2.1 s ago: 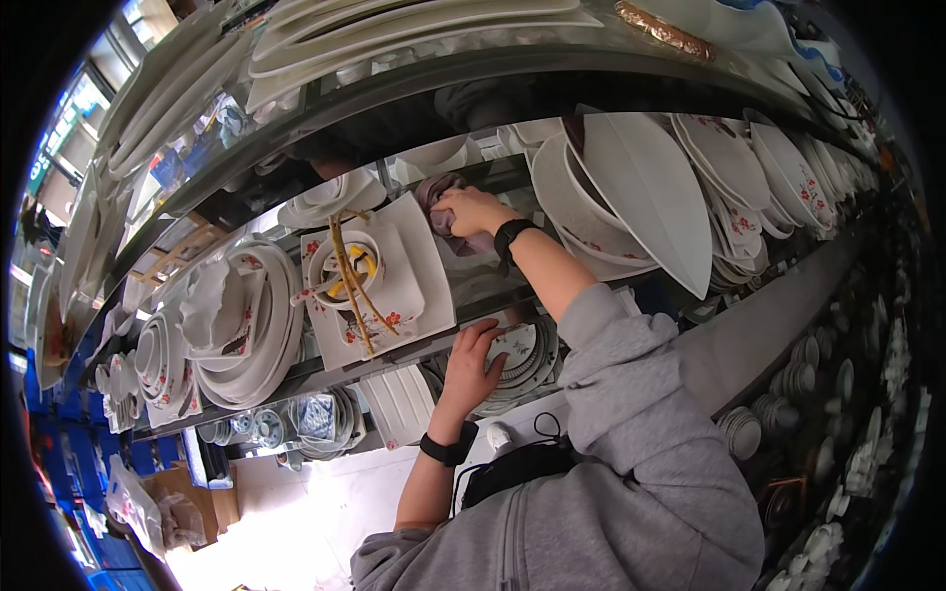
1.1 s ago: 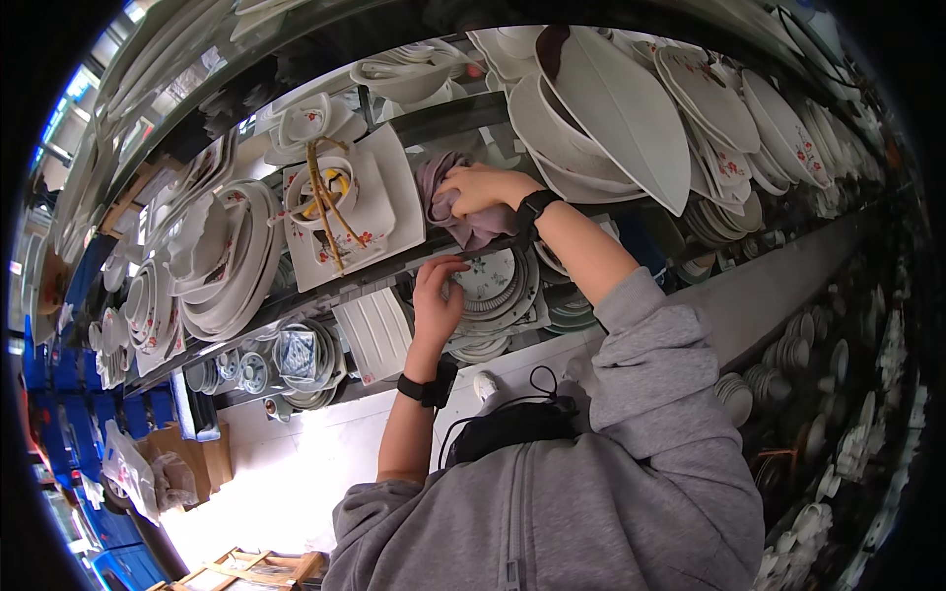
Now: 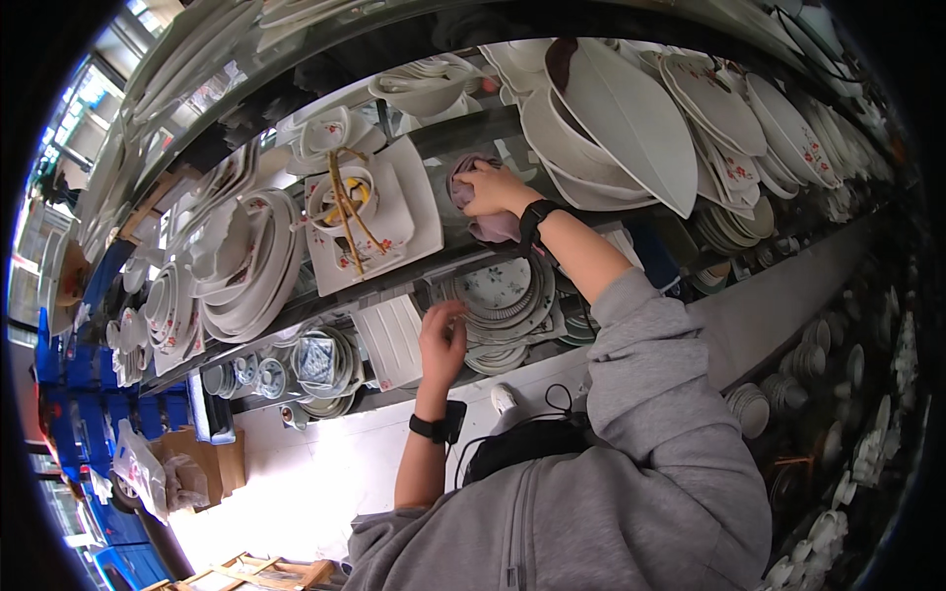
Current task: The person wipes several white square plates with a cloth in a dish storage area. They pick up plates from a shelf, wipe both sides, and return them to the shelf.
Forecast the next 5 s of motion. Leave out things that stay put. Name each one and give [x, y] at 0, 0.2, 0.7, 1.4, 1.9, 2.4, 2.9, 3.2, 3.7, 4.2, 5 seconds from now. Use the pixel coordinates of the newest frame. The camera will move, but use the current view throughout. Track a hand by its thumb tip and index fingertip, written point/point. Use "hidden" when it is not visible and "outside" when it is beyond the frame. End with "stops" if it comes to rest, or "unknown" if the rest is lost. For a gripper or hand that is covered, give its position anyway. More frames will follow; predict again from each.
mauve cleaning cloth: [482, 198] [476, 214] [504, 262] [481, 155] [504, 197] [519, 223] [515, 234] [550, 253] [630, 293] [625, 281] [499, 210]
left hand: [456, 321]/[462, 312] [445, 328]/[449, 319] [445, 304]/[447, 293] [453, 321]/[457, 311] [474, 303]/[478, 291] [494, 311]/[499, 299] [488, 296]/[492, 288] [513, 262]/[518, 252] [564, 238]/[556, 203] [554, 237]/[553, 231] [480, 271]/[482, 259]
right hand: [470, 209]/[454, 182] [469, 232]/[452, 213] [514, 279]/[491, 254] [467, 148]/[476, 128] [486, 199]/[499, 171] [501, 231]/[507, 200] [513, 264]/[499, 230] [557, 287]/[542, 251] [629, 326]/[625, 287] [626, 314]/[623, 273] [485, 212]/[500, 183]

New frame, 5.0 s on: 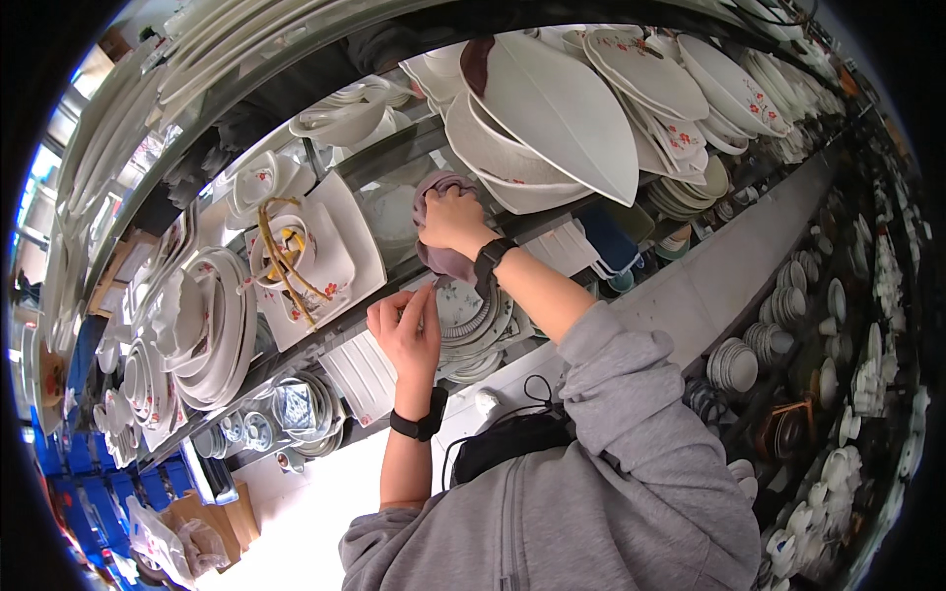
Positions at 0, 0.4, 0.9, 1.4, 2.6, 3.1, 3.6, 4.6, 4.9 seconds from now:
mauve cleaning cloth: [442, 226] [489, 252] [625, 310] [697, 355] [436, 218] [441, 233] [423, 180] [424, 250] [425, 266]
left hand: [429, 297]/[428, 286] [460, 309]/[459, 300] [601, 364]/[599, 360] [659, 380]/[657, 375] [480, 334]/[480, 322] [473, 330]/[472, 316] [457, 334]/[455, 322] [469, 358]/[467, 345] [482, 365]/[481, 352]
right hand: [427, 231]/[438, 198] [478, 264]/[484, 229] [621, 316]/[622, 278] [695, 356]/[704, 325] [426, 225]/[429, 194] [428, 245]/[424, 217] [403, 161]/[417, 144] [435, 269]/[408, 248] [435, 288]/[417, 266]

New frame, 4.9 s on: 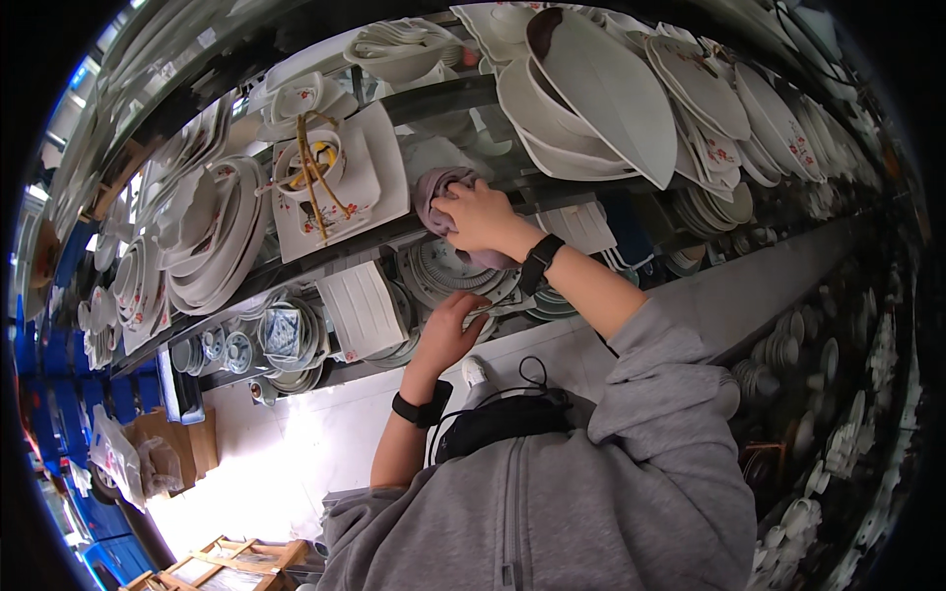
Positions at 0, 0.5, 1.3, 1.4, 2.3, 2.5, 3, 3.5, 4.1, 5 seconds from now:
mauve cleaning cloth: [449, 208] [537, 215] [452, 213] [450, 221] [469, 237] [505, 223] [563, 229] [670, 347] [683, 413] [661, 418]
left hand: [485, 316]/[486, 303] [513, 287]/[515, 269] [447, 313]/[444, 297] [442, 316]/[439, 300] [443, 324]/[441, 309] [459, 317]/[458, 301] [495, 321]/[498, 307] [618, 339]/[617, 326] [683, 391]/[684, 373] [680, 394]/[683, 373]
right hand: [455, 232]/[441, 207] [529, 227]/[526, 197] [444, 227]/[431, 201] [442, 238]/[432, 210] [455, 251]/[444, 219] [493, 229]/[483, 200] [554, 240]/[551, 205] [677, 347]/[690, 319] [696, 417]/[689, 401] [677, 412]/[668, 401]

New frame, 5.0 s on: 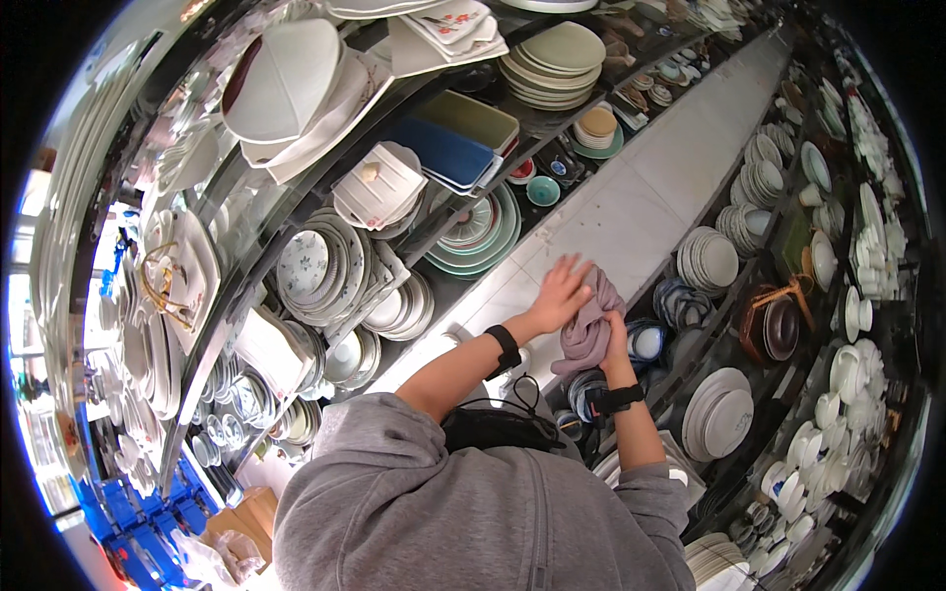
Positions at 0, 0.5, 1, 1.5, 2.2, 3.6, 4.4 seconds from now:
mauve cleaning cloth: [588, 325] [587, 313] [579, 296] [553, 302] [420, 355] [376, 359] [336, 310]
white ridged rectangular plate: [273, 349] [273, 349] [273, 349] [273, 349] [273, 349] [275, 361] [349, 360]
left hand: [586, 291]/[585, 264] [589, 285]/[592, 253] [571, 274]/[570, 241] [506, 330]/[505, 324] [287, 384]/[276, 388] [284, 389]/[283, 383] [338, 391]/[340, 375]
right hand: [604, 310]/[590, 302] [603, 296]/[589, 288] [597, 274]/[576, 269] [558, 284]/[550, 274] [412, 340]/[413, 328] [366, 351]/[371, 330] [356, 337]/[329, 316]

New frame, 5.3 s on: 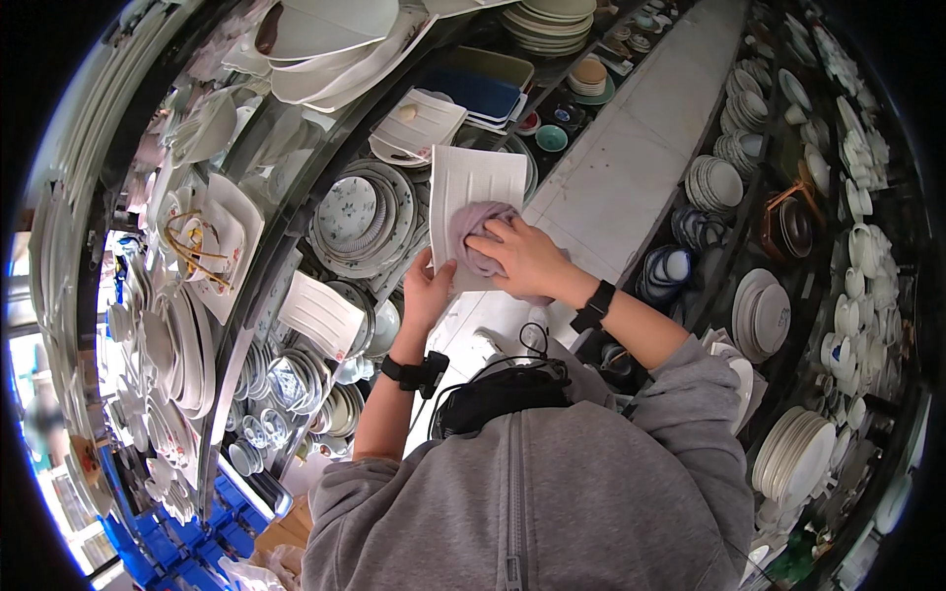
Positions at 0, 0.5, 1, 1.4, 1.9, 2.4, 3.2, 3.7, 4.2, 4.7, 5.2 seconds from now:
mauve cleaning cloth: [480, 236] [517, 230] [439, 191] [475, 183] [552, 224] [555, 284] [507, 224] [462, 226] [508, 242] [522, 251] [512, 210]
white ridged rectangular plate: [476, 210] [456, 205] [476, 234] [463, 232] [470, 230] [497, 237] [458, 264] [449, 273] [426, 246] [427, 246] [442, 252]
left hand: [451, 263]/[446, 250] [433, 252]/[424, 239] [442, 269]/[438, 255] [439, 276]/[432, 263] [441, 273]/[435, 258] [453, 279]/[451, 258] [442, 244]/[454, 238] [445, 269]/[444, 250] [411, 262]/[408, 244] [406, 271]/[404, 250] [412, 275]/[412, 253]
right hand: [498, 275]/[470, 242] [530, 263]/[507, 235] [470, 224]/[438, 203] [495, 223]/[470, 195] [541, 212]/[545, 185] [517, 252]/[506, 227] [514, 261]/[491, 235] [490, 262]/[461, 229] [522, 273]/[500, 243] [534, 272]/[515, 242] [521, 232]/[501, 198]

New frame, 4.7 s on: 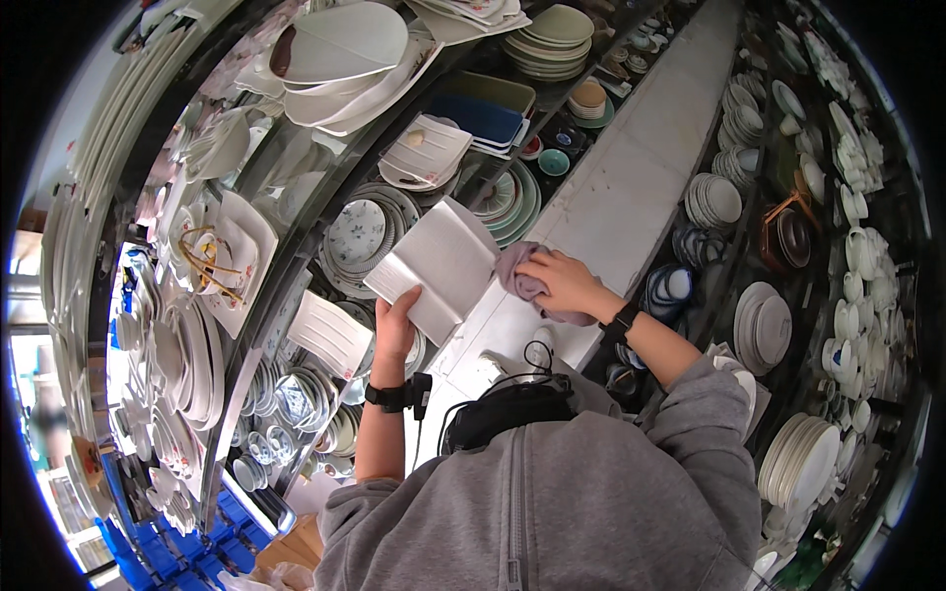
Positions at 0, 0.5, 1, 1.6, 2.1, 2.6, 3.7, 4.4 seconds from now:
mauve cleaning cloth: [525, 272] [515, 233] [469, 251] [465, 266] [523, 270] [525, 282] [554, 248] [462, 238]
white ridged rectangular plate: [435, 267] [449, 273] [439, 270] [432, 251] [441, 242] [490, 241] [477, 219] [335, 214]
left hand: [415, 291]/[412, 272] [420, 295]/[420, 274] [438, 283]/[437, 265] [430, 273]/[431, 258] [440, 264]/[435, 250] [480, 293]/[482, 269] [439, 283]/[431, 267] [334, 270]/[330, 258]
right hand: [537, 292]/[518, 263] [524, 253]/[504, 221] [500, 285]/[468, 262] [487, 301]/[454, 276] [532, 296]/[514, 277] [509, 220]/[494, 237] [519, 207]/[494, 198] [425, 229]/[405, 205]

